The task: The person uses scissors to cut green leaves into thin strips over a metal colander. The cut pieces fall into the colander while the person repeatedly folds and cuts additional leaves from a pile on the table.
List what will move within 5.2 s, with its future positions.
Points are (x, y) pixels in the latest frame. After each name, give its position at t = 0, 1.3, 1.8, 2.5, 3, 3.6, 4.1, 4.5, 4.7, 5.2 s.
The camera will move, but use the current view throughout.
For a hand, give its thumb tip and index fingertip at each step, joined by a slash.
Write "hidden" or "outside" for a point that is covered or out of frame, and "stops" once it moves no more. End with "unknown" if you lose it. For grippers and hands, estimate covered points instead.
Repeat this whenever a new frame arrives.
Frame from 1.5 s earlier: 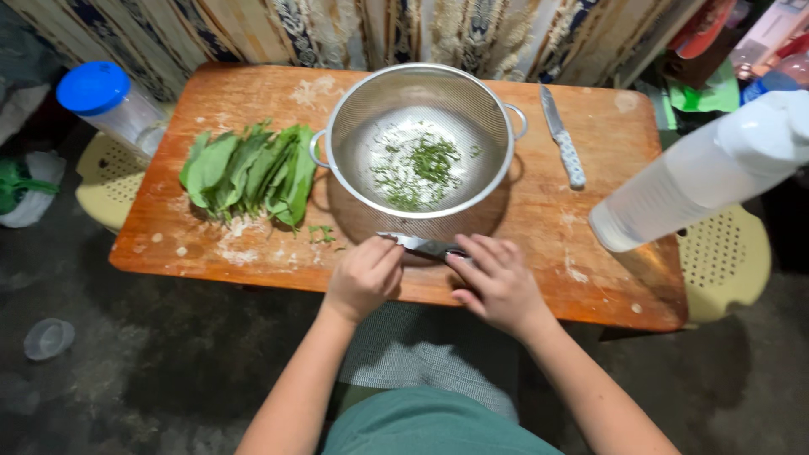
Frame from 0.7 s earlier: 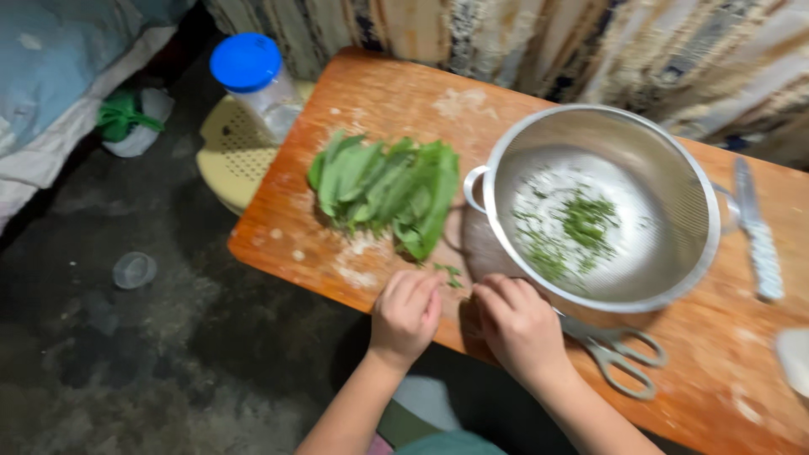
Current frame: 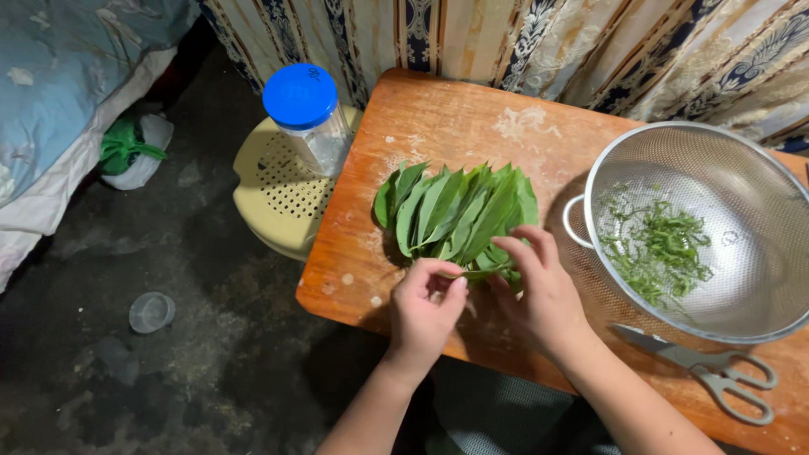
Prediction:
single green leaf: (480, 273) (451, 298) (473, 297) (492, 308) (499, 329) (500, 331) (502, 321) (507, 322) (505, 326) (498, 343)
left hand: (461, 281)/(457, 272) (410, 291)/(413, 285) (432, 292)/(432, 287) (469, 310)/(465, 294) (479, 362)/(486, 329) (478, 349)/(480, 336) (485, 319)/(470, 313) (490, 343)/(492, 333) (485, 355)/(493, 335) (473, 361)/(481, 345)
right hand: (493, 280)/(502, 246) (584, 281)/(585, 275) (579, 261)/(577, 246) (517, 329)/(517, 309) (514, 360)/(515, 330) (523, 355)/(520, 339) (524, 324)/(525, 308) (528, 342)/(518, 320) (520, 350)/(515, 328) (519, 367)/(513, 349)

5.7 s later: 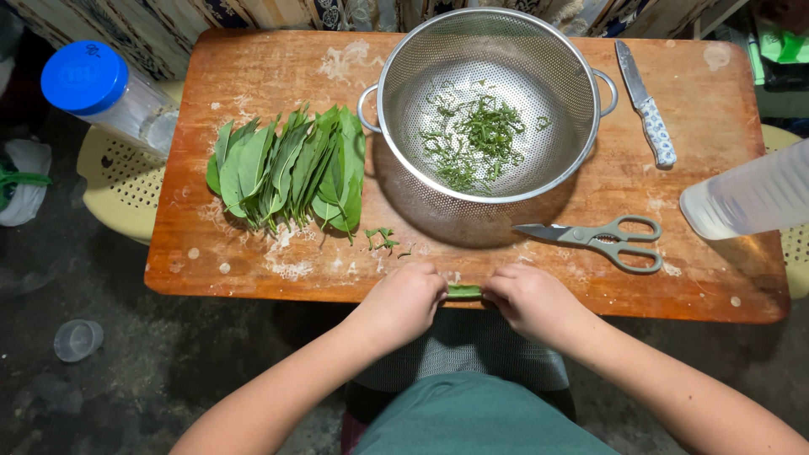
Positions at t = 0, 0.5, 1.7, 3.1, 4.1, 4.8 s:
grey-handled kitchen scissors: (593, 238) (593, 238) (593, 238) (593, 238) (608, 215) (541, 241)
single green leaf: (464, 292) (464, 288) (472, 306) (478, 255) (392, 172) (427, 177)
left hand: (437, 296)/(437, 298) (432, 286)/(435, 283) (461, 312)/(455, 304) (459, 271)/(460, 264) (377, 199)/(379, 192) (396, 206)/(395, 198)
right hand: (491, 303)/(488, 293) (488, 288)/(492, 282) (486, 315)/(488, 299) (582, 257)/(578, 240) (605, 264)/(600, 239) (549, 287)/(534, 264)

